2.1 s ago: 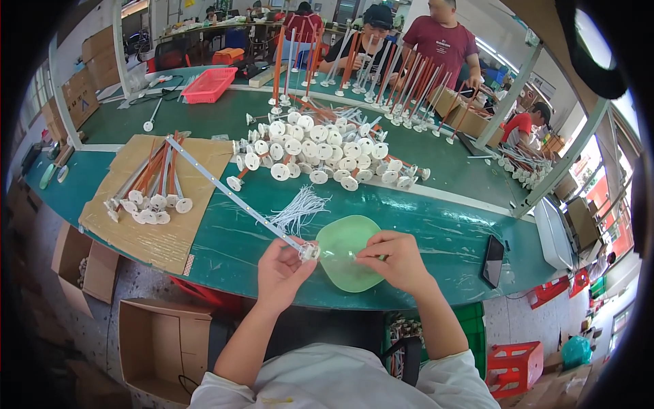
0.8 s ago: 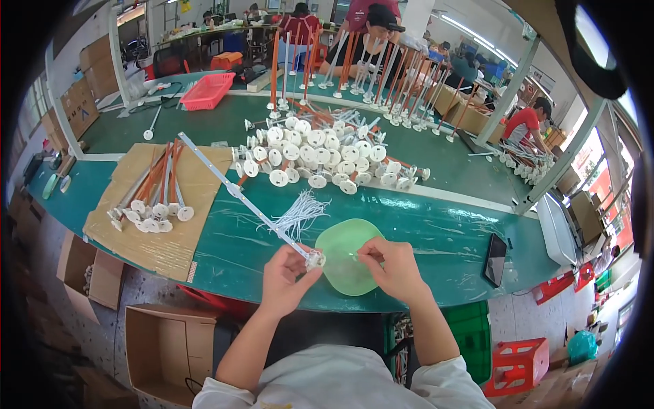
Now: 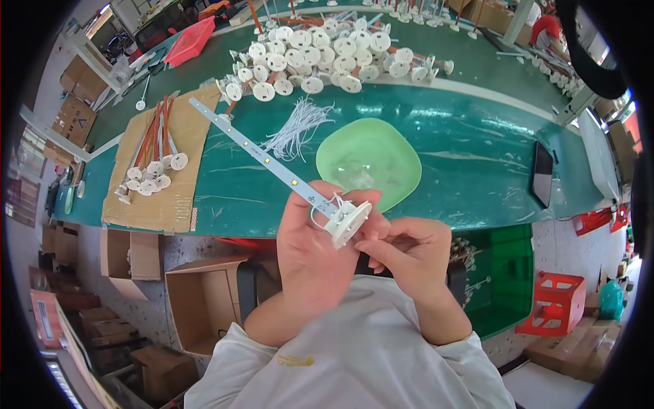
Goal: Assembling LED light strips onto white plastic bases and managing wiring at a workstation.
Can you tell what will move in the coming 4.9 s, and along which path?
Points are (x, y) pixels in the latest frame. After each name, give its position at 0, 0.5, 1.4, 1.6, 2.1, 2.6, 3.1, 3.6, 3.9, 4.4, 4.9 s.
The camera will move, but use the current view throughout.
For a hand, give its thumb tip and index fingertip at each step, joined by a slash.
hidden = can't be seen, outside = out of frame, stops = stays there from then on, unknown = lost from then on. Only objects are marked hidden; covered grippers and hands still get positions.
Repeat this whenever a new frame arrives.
LED strip with white round base: (274, 166) (296, 208) (303, 205) (298, 195) (128, 160) (127, 158) hidden hidden hidden hidden hidden
LED strip with white round base: hidden hidden hidden hidden hidden hidden hidden hidden (351, 39) (365, 85) (362, 164)
left hand: (300, 248)/(332, 188) (285, 271)/(320, 214) (344, 281)/(350, 218) (354, 269)/(360, 217) (148, 162)/(146, 168) (178, 152)/(166, 151) (188, 169)/(178, 164) (237, 192)/(226, 175) (241, 195)/(230, 181) (292, 218)/(292, 196) (396, 286)/(411, 240)
right hand: (366, 241)/(366, 236) (368, 272)/(369, 266) (380, 254)/(384, 249) (376, 246)/(379, 239) (452, 198)/(451, 193) (481, 203)/(479, 196) (509, 140)/(498, 150) (366, 30)/(370, 23) (365, 34)/(368, 28) (406, 178)/(430, 150) (392, 269)/(416, 258)

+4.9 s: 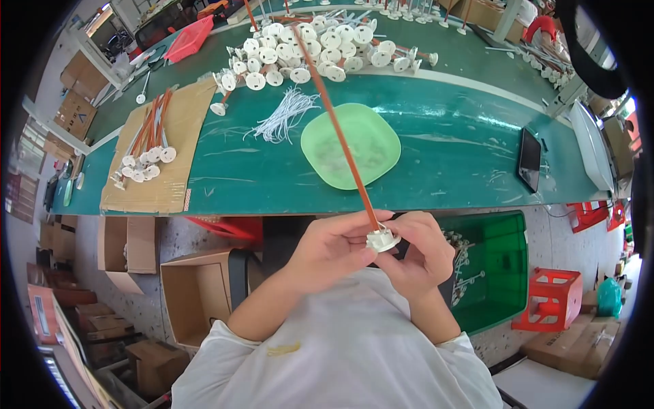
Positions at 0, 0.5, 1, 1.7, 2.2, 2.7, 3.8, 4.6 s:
LED strip with white round base: (341, 138) (341, 146) (366, 174) (402, 172) (442, 213) (444, 203) (408, 201) (398, 182)
left hand: (376, 255)/(390, 212) (359, 268)/(379, 227) (367, 288)/(380, 237) (390, 271)/(379, 226) (391, 284)/(382, 244) (389, 297)/(389, 252) (369, 293)/(394, 258) (373, 273)/(377, 236)
right hand: (373, 242)/(395, 227) (381, 261)/(393, 261) (378, 266)/(388, 260) (397, 263)/(398, 234) (410, 234)/(405, 234) (408, 248)/(404, 233) (381, 239)/(398, 245) (384, 259)/(393, 249)

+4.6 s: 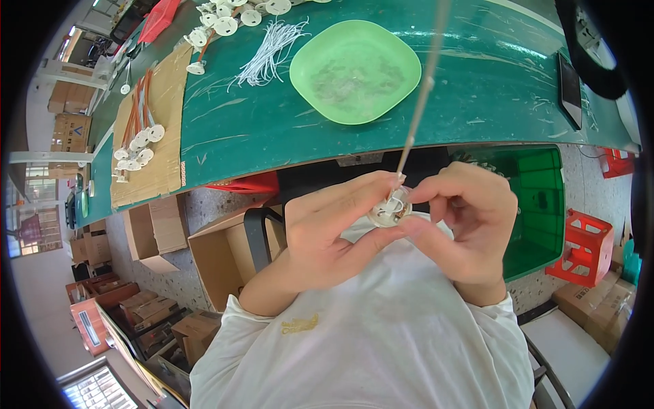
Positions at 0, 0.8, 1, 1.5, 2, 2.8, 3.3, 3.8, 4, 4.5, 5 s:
LED strip with white round base: (421, 104) (397, 105) (390, 108) (375, 113) (330, 108) (289, 107) (311, 41) (186, 84) (183, 82) (196, 74) (194, 72)
left hand: (400, 230)/(399, 181) (402, 232)/(392, 179) (404, 252)/(400, 193) (395, 252)/(401, 194) (381, 247)/(392, 186) (350, 224)/(364, 174) (317, 206)/(338, 163) (251, 160)/(252, 120) (255, 137)/(247, 106) (275, 130)/(260, 99) (278, 126)/(266, 98)
right hand: (412, 213)/(423, 200) (407, 248)/(416, 243) (427, 232)/(430, 221) (405, 227)/(411, 220) (409, 226)/(429, 222) (391, 208)/(398, 198) (368, 185)/(356, 179) (347, 68)/(341, 59) (355, 69)/(344, 60) (358, 75)/(352, 70) (372, 83)/(359, 69)

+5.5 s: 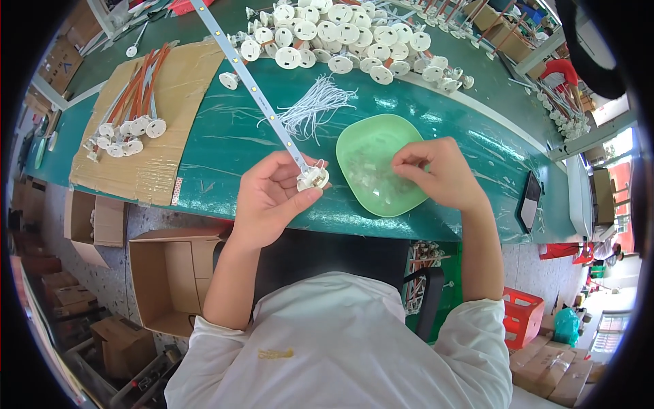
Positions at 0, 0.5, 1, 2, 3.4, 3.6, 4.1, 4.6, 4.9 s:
LED strip with white round base: (255, 94) (263, 101) (269, 105) (250, 99) (308, 275) (289, 276) (243, 237) (114, 96) (109, 100)
small clear plastic tab: (391, 169) (399, 160) (394, 156) (405, 164) hidden hidden hidden hidden hidden
left hand: (319, 192)/(315, 160) (321, 193)/(317, 161) (322, 195)/(317, 161) (318, 199)/(312, 163) (369, 324)/(351, 275) (368, 317)/(345, 272) (360, 300)/(344, 258) (113, 122)/(107, 125) (135, 125)/(126, 130)
right hand: (405, 171)/(402, 165) (411, 160)/(409, 153) (406, 156)/(402, 152) (416, 167)/(412, 163) (387, 291)/(398, 295) (381, 286)/(389, 289) (369, 274)/(374, 274) (484, 210)/(481, 202) (520, 198)/(511, 187)

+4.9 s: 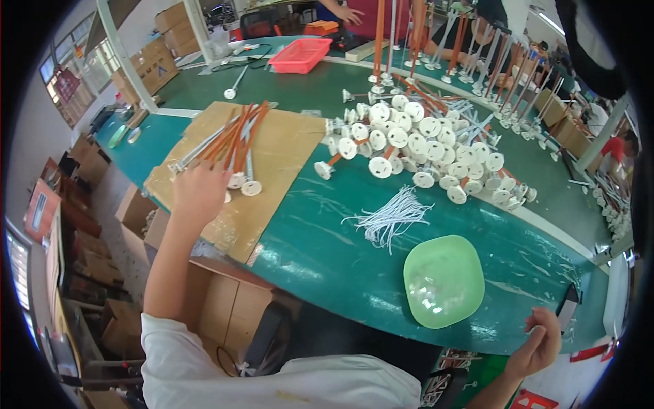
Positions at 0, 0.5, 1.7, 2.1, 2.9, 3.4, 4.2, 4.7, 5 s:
LED strip with white round base: hidden hidden (505, 327) (478, 310) (449, 342) (465, 352) (470, 376) (471, 387) (474, 388)
left hand: (231, 175)/(220, 175) (311, 252)/(306, 231) (437, 369)/(442, 348) (424, 361)/(427, 338) (399, 384)/(427, 359) (409, 388)/(436, 369) (398, 390)/(429, 390) (399, 392)/(431, 402) (399, 395)/(431, 398)
right hand: (547, 321)/(543, 310) (482, 118)/(486, 116) (449, 353)/(447, 340) (426, 359)/(437, 340) (421, 382)/(427, 379) (429, 387)/(436, 387) (447, 385)/(455, 365) (442, 387)/(437, 383) (445, 387)/(435, 386)

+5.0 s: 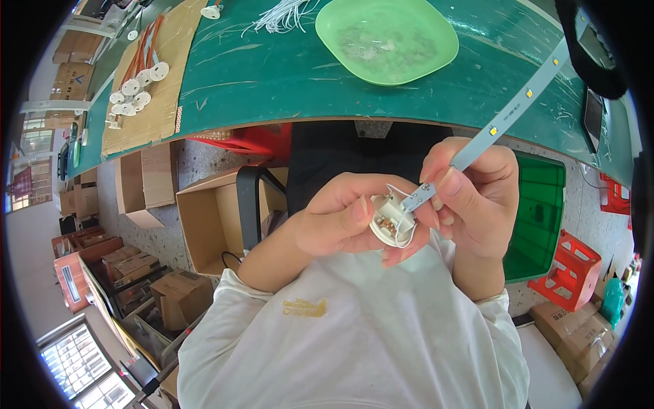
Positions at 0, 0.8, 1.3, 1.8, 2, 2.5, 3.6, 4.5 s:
left hand: (361, 203)/(439, 210) (384, 202)/(441, 176) (413, 151)/(465, 92) (300, 101)/(274, 69) (300, 93)/(274, 69) (300, 103)/(278, 81) (309, 101)/(290, 86) (347, 68)/(342, 43)
right hand: (446, 172)/(428, 174) (452, 150)/(438, 152) (515, 105)/(505, 118) unknown

